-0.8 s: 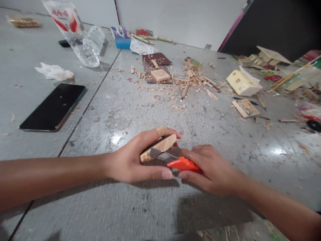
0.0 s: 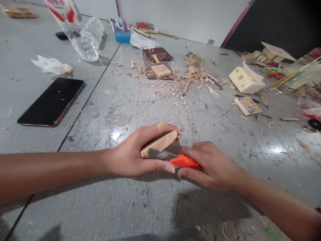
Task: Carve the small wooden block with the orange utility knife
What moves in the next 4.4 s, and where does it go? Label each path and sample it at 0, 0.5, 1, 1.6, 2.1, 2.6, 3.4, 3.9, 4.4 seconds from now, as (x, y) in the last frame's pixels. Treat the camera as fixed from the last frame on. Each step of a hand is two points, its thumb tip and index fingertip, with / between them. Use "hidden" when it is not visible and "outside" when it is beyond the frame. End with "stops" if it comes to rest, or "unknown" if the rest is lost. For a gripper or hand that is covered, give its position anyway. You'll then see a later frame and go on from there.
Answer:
small wooden block: (160, 144) (160, 149) (162, 153) (157, 141) (156, 144) (157, 135) (151, 129) (153, 130) (154, 127)
orange utility knife: (180, 161) (180, 165) (179, 168) (180, 161) (186, 151) (176, 159) stops
left hand: (178, 175)/(180, 137) (177, 179)/(181, 147) (177, 185)/(185, 150) (177, 184)/(178, 133) (180, 172)/(178, 136) (177, 186)/(173, 120) (173, 169)/(165, 109) (174, 171)/(166, 113) (175, 165)/(167, 117)
right hand: (176, 172)/(179, 162) (177, 175)/(179, 163) (175, 178)/(180, 166) (177, 173)/(180, 163) (181, 161)/(182, 163) (174, 169)/(172, 172) (179, 162)/(177, 171) unknown

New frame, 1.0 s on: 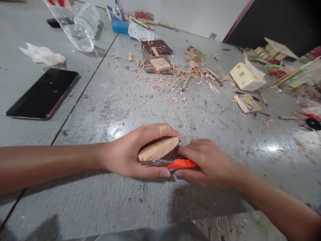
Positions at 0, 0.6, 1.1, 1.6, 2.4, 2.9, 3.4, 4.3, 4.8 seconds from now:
small wooden block: (159, 149) (154, 136) (153, 139) (154, 130) (148, 124) (150, 125) (151, 122) (151, 123) (151, 126)
orange utility knife: (177, 164) (177, 157) (183, 147) (174, 155) stops
left hand: (173, 181)/(182, 146) (174, 180)/(176, 129) (176, 167)/(176, 132) (173, 182)/(171, 115) (169, 165)/(163, 104) (170, 167)/(164, 107) (171, 161)/(165, 112) (171, 162)/(167, 110) (167, 158)/(169, 110)
right hand: (172, 174)/(178, 162) (174, 169)/(178, 158) (178, 157)/(180, 159) (171, 165)/(169, 168) (176, 158)/(174, 166) unknown

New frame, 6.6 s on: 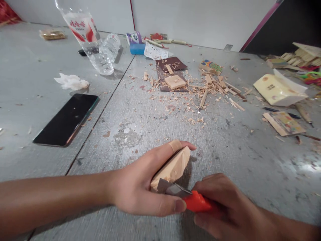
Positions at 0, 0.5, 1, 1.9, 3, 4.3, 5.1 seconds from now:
right hand: (195, 222)/(200, 227) (196, 224)/(194, 219) (193, 222)/(205, 220) (196, 222)/(190, 217) (195, 223)/(191, 221) (194, 222)/(198, 221) (195, 223)/(190, 214)

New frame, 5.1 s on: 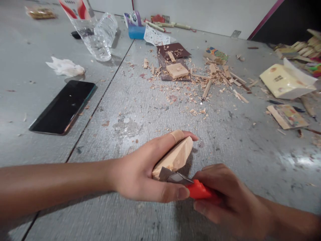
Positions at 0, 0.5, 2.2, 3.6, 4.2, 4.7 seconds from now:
left hand: (193, 204)/(199, 144) (196, 207)/(199, 141) (199, 231)/(200, 144) (192, 208)/(198, 147) (191, 214)/(199, 148) (192, 217)/(199, 146)
right hand: (195, 208)/(190, 200) (195, 208)/(189, 203) (196, 208)/(189, 203) (193, 207)/(205, 208) (192, 209)/(207, 210) (193, 210)/(202, 210)

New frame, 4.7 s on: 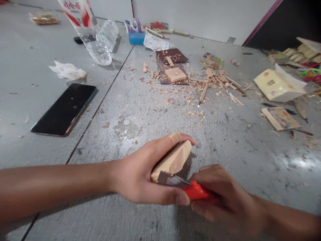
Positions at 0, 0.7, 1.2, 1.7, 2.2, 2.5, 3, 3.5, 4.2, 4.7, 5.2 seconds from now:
left hand: (189, 213)/(195, 146) (197, 229)/(197, 144) (195, 233)/(197, 146) (195, 219)/(196, 145) (194, 216)/(196, 146) (191, 211)/(195, 145) (191, 215)/(196, 148) (191, 214)/(195, 147) (188, 234)/(196, 149) (189, 230)/(195, 143) (188, 227)/(197, 146)
right hand: (191, 209)/(200, 208) (191, 209)/(188, 206) (191, 210)/(189, 207) (193, 207)/(195, 208) (190, 206)/(200, 207) (190, 206)/(201, 206) (190, 207)/(204, 206) (190, 207)/(201, 207) (190, 213)/(199, 213) (192, 214)/(197, 211) (191, 214)/(201, 213)

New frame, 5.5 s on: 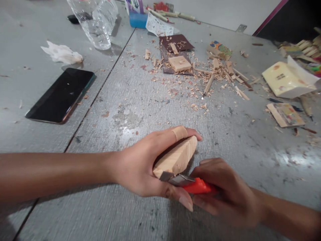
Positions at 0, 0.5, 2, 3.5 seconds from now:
small wooden block: (176, 158) (175, 157) (176, 156) (173, 150)
left hand: (187, 214)/(202, 142) (191, 220)/(201, 142) (187, 215)/(201, 141) (195, 206)/(198, 137)
right hand: (190, 203)/(198, 202) (190, 201)/(199, 201) (189, 200)/(203, 198) unknown

